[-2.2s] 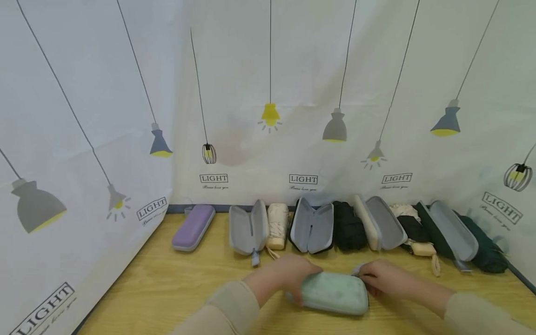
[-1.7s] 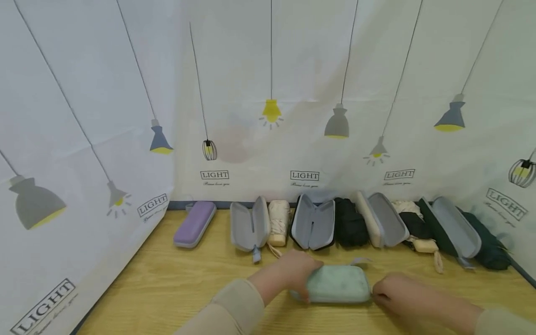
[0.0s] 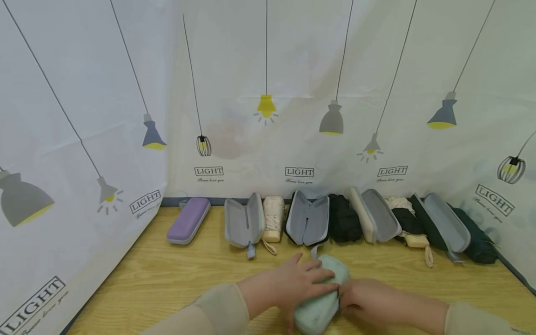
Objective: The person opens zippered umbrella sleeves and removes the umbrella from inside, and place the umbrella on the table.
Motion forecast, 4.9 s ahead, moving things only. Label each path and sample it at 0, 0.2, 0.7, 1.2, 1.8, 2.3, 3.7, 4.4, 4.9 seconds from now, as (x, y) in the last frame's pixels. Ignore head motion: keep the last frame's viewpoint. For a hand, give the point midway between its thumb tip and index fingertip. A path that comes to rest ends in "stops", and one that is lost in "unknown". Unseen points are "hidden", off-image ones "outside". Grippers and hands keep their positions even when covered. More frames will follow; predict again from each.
mint green zippered case: (322, 294) (321, 293) (328, 301) (321, 285) (313, 279) (316, 279) (338, 280) (345, 273) (353, 276)
left hand: (316, 303) (315, 301) (316, 279) (306, 269) (294, 274) (303, 282) (327, 282) (329, 277) (330, 273)
right hand: (341, 308) (342, 305) (345, 289) (358, 290) (358, 284) (347, 295) (325, 283) (334, 283) (350, 261)

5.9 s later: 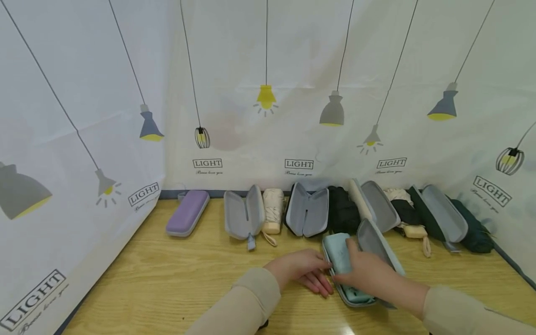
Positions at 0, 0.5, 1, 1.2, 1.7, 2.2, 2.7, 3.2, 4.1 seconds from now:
mint green zippered case: (363, 266) (363, 266) (360, 266) (362, 267) (367, 265) (385, 269) (401, 264) stops
mint green folded umbrella: (348, 268) (347, 267) (358, 261) (371, 253) (422, 242) (441, 275) (445, 269) stops
left hand: (330, 265) (328, 265) (329, 265) (328, 265) (332, 257) (347, 255) (363, 252) (364, 249) (308, 238)
right hand: (338, 253) (340, 253) (352, 242) (368, 235) (414, 229) (425, 259) (432, 255) (434, 246) (354, 253)

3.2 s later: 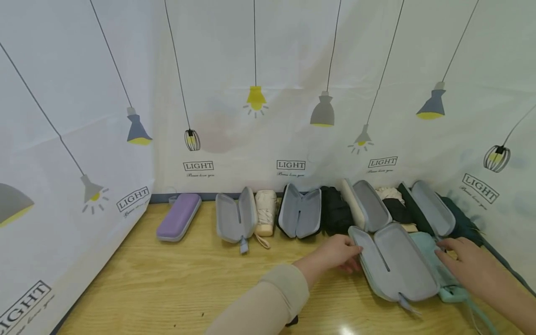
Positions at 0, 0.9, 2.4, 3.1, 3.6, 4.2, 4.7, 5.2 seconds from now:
purple zippered case: (179, 218) (179, 218) (181, 217) (183, 234) (182, 248) (182, 273) (212, 281) (249, 273)
left hand: (356, 249) (300, 239) (191, 212) (186, 232) (188, 244) (189, 266) (216, 274) (250, 264)
right hand: (425, 244) (346, 254) (271, 265) (254, 266) (257, 277) (256, 276) (255, 267) (271, 249)

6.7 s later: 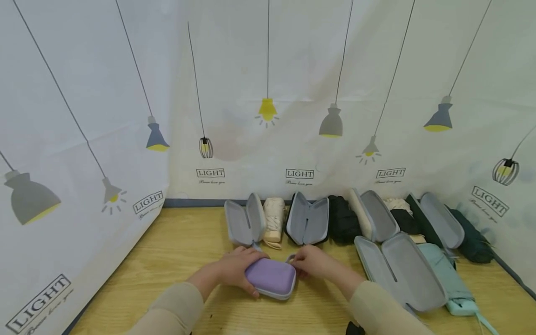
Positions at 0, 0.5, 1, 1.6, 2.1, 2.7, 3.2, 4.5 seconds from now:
purple zippered case: (265, 275) (268, 275) (292, 275) (292, 284) (288, 284) (299, 284) (301, 287) (291, 284)
left hand: (266, 270) (269, 268) (288, 272) (289, 289) (277, 283) (296, 302) (304, 308) (280, 283)
right hand: (292, 264) (302, 286) (296, 298) (309, 303) (311, 297) (310, 318) (323, 318) (333, 287)

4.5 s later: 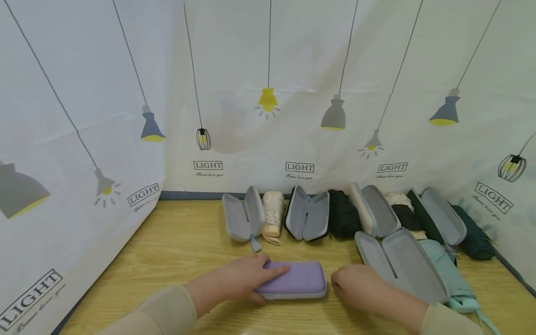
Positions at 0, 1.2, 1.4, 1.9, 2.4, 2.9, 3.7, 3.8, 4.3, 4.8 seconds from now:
purple zippered case: (290, 280) (295, 287) (298, 285) (301, 282) (293, 283) (275, 278) (274, 277) (274, 277) stops
left hand: (279, 280) (287, 299) (293, 299) (303, 296) (290, 292) (265, 275) (259, 271) (259, 272) stops
right hand: (333, 284) (317, 290) (315, 294) (315, 298) (298, 296) (285, 287) (264, 290) (260, 295) (266, 307) (285, 296)

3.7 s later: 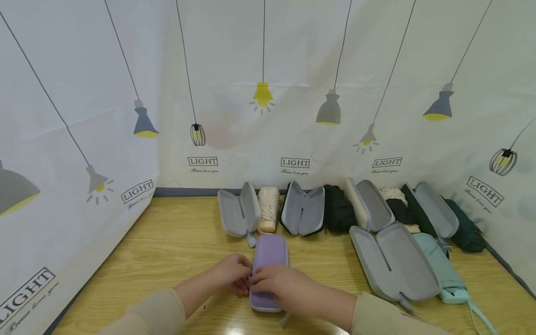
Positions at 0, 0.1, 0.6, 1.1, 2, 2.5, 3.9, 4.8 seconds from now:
purple zippered case: (270, 273) (270, 273) (272, 272) (273, 270) (285, 273) (287, 272) (282, 272) (257, 272)
purple folded umbrella: hidden hidden hidden (268, 272) (274, 272) (276, 272) (281, 251) (307, 263)
left hand: (254, 267) (255, 268) (256, 271) (255, 272) (262, 269) (265, 268) (253, 266) (232, 261)
right hand: (260, 285) (256, 291) (261, 302) (280, 291) (273, 261) (277, 267) (286, 246) (307, 253)

